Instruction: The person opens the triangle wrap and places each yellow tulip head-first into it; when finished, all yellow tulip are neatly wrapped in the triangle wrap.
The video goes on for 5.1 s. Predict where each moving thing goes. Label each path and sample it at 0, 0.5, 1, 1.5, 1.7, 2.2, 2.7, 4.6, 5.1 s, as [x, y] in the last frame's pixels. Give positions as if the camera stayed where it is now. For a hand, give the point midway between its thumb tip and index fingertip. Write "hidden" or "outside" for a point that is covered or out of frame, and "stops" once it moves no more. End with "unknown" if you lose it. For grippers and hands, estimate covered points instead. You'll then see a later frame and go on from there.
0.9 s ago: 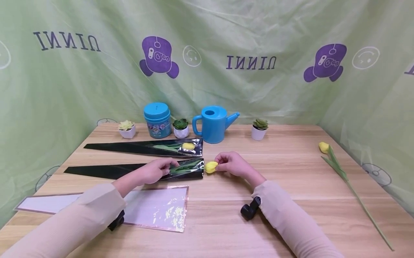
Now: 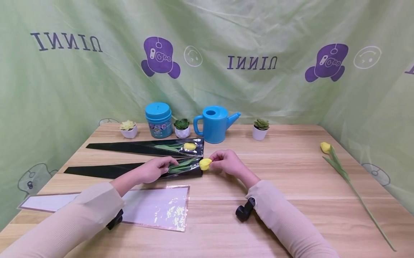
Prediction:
yellow tulip: [180, 168] [181, 167] [177, 169] [174, 169] [173, 169] [172, 167] [157, 166] stops
left hand: [171, 168] [172, 167] [174, 167] [174, 166] [173, 166] [172, 167] [169, 176] [163, 200] [166, 196]
right hand: [209, 165] [210, 163] [204, 166] [196, 166] [195, 167] [199, 167] [268, 165] unknown

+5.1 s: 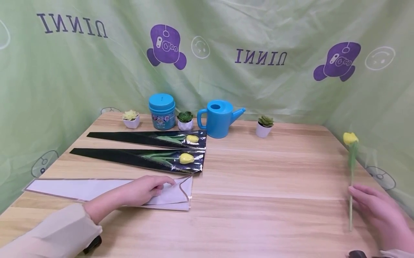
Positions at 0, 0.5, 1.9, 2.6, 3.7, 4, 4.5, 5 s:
white triangle wrap: [127, 192] [132, 191] [136, 192] stops
yellow tulip: hidden hidden [257, 166] [240, 170] [217, 180] stops
left hand: [168, 189] [173, 188] [180, 188] stops

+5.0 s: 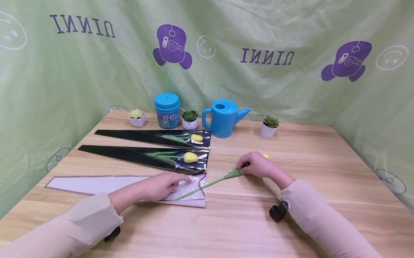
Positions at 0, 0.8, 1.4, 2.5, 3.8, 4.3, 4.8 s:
white triangle wrap: [140, 188] [139, 186] [141, 184] [146, 181] stops
yellow tulip: [219, 180] [212, 178] [202, 182] [187, 185] [185, 183] [178, 185] [170, 185]
left hand: [184, 185] [184, 181] [187, 182] [190, 182] stops
right hand: [240, 171] [235, 175] [224, 182] [206, 185] [227, 182] [217, 184] [208, 186]

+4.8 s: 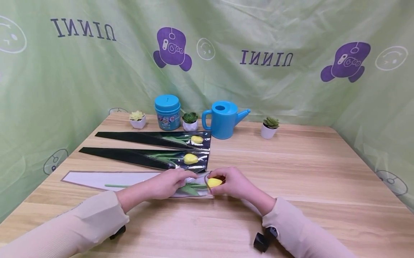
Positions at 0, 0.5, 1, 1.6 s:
yellow tulip: [170, 186] [164, 187] [162, 186] [155, 182]
right hand: [208, 187] [202, 190] [203, 190] [199, 186]

